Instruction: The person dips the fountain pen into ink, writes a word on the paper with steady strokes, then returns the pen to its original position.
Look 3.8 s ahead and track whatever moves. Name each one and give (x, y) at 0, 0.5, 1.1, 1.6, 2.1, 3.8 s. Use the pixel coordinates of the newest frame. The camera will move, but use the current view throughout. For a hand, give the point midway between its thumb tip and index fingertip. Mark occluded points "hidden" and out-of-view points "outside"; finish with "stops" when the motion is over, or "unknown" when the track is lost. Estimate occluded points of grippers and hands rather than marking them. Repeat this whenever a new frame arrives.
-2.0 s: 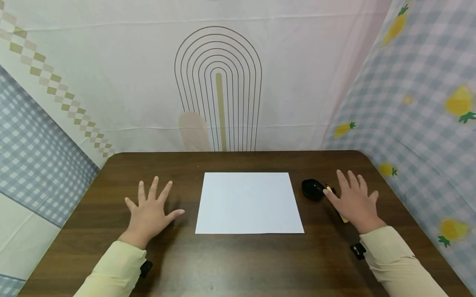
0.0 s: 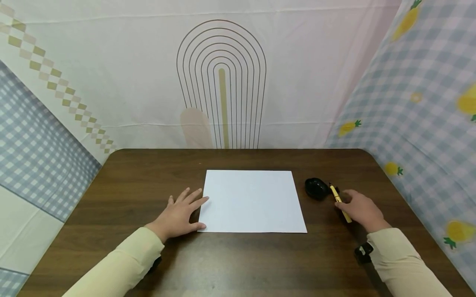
yellow fountain pen: (340, 203) (340, 203) (340, 203) (341, 203) (340, 200) (331, 195)
right hand: (342, 198) (345, 202) (341, 208) (344, 211) (344, 207) (336, 202)

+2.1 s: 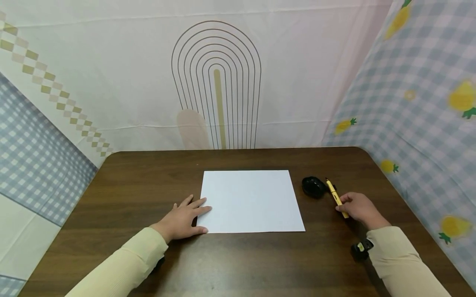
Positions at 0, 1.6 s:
yellow fountain pen: (337, 198) (328, 193)

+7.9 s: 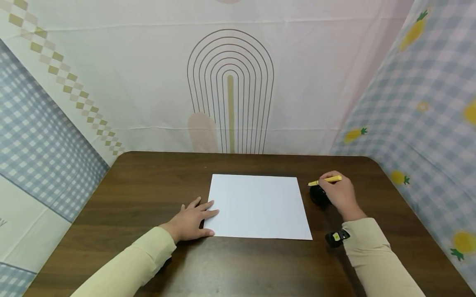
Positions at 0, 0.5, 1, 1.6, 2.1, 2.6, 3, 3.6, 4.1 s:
yellow fountain pen: (325, 181) (310, 182) (297, 185) (288, 186) (279, 187) (270, 187) (266, 186) (261, 186) (258, 186)
right hand: (322, 180) (308, 181) (296, 184) (285, 185) (277, 186) (268, 186) (264, 186) (259, 186) (255, 186)

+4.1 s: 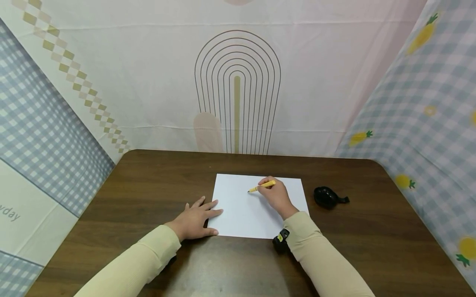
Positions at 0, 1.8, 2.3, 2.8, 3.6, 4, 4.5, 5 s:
yellow fountain pen: (262, 186) (273, 188) (278, 188) (283, 188) (291, 189) (295, 189) (299, 189) (302, 189)
right hand: (260, 186) (271, 188) (276, 189) (282, 189) (289, 189) (293, 190) (297, 190) (300, 189)

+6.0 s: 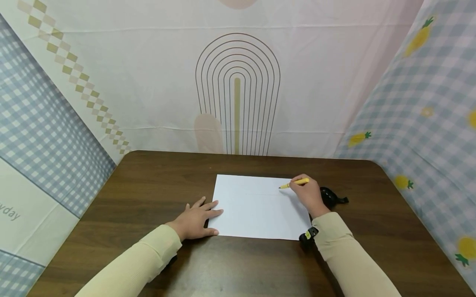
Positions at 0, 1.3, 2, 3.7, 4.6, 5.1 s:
yellow fountain pen: (295, 183) (282, 178) (279, 178) (279, 180) (279, 184) (278, 187)
right hand: (293, 183) (280, 177) (277, 177) (278, 180) (278, 183) (276, 186)

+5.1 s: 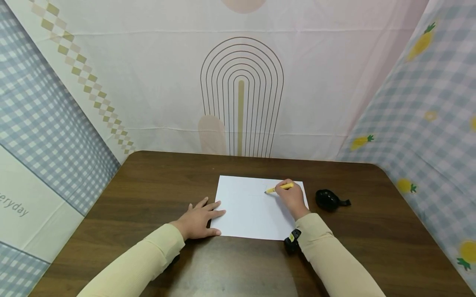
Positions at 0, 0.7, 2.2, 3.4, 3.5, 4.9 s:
yellow fountain pen: (280, 188) (277, 191) (272, 198) (267, 203) (267, 203) (262, 209)
right hand: (279, 188) (276, 191) (271, 198) (267, 203) (266, 204) (263, 209)

